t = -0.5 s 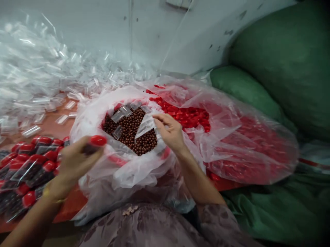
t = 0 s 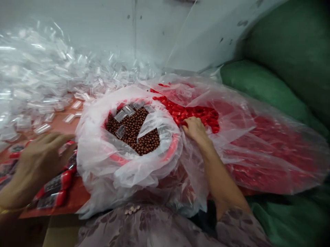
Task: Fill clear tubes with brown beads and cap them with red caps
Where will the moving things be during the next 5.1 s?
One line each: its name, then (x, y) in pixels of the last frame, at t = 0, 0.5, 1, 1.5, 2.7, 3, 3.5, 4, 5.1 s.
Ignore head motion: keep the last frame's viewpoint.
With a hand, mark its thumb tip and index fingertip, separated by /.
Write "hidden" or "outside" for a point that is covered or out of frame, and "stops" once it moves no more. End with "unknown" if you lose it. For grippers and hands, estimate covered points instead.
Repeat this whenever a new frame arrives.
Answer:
clear plastic tube: (121, 132) (120, 134) (126, 128) (135, 119) (124, 124) (127, 128) (127, 131) (128, 130) (125, 131)
red cap: hidden (164, 134) (158, 137) (154, 130) (155, 131) (152, 120) (138, 126) (135, 124) (131, 126)
red cap: hidden (169, 119) (166, 124) (167, 125) (162, 135) (158, 127) hidden hidden hidden
left hand: (81, 141)/(83, 137) (122, 129)/(125, 132) (129, 131)/(121, 132) (140, 125)/(138, 118) (129, 125)/(127, 127) (133, 131)/(131, 131) (130, 133)/(131, 136) stops
right hand: (184, 124)/(184, 123) (162, 117)/(156, 124) (161, 121)/(149, 129) (157, 121)/(157, 124) (158, 135)/(155, 131) (146, 125)/(147, 121) (137, 133)/(135, 128) (138, 127)/(137, 126) (137, 134)/(130, 121)

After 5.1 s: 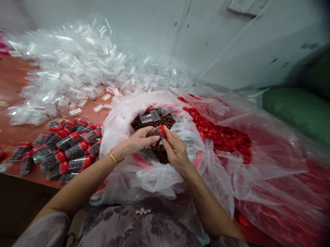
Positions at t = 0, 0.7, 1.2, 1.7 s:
clear plastic tube: (155, 134) (156, 145) (154, 148) hidden
red cap: (162, 131) (162, 144) hidden hidden
red cap: hidden (169, 142) (190, 139) (204, 137)
left hand: (164, 138)/(156, 139) (159, 153)/(151, 150) (153, 153)/(151, 152) unknown
right hand: (165, 141)/(162, 125) (177, 119)/(157, 121) (154, 126)/(144, 115) (204, 139)/(198, 130)

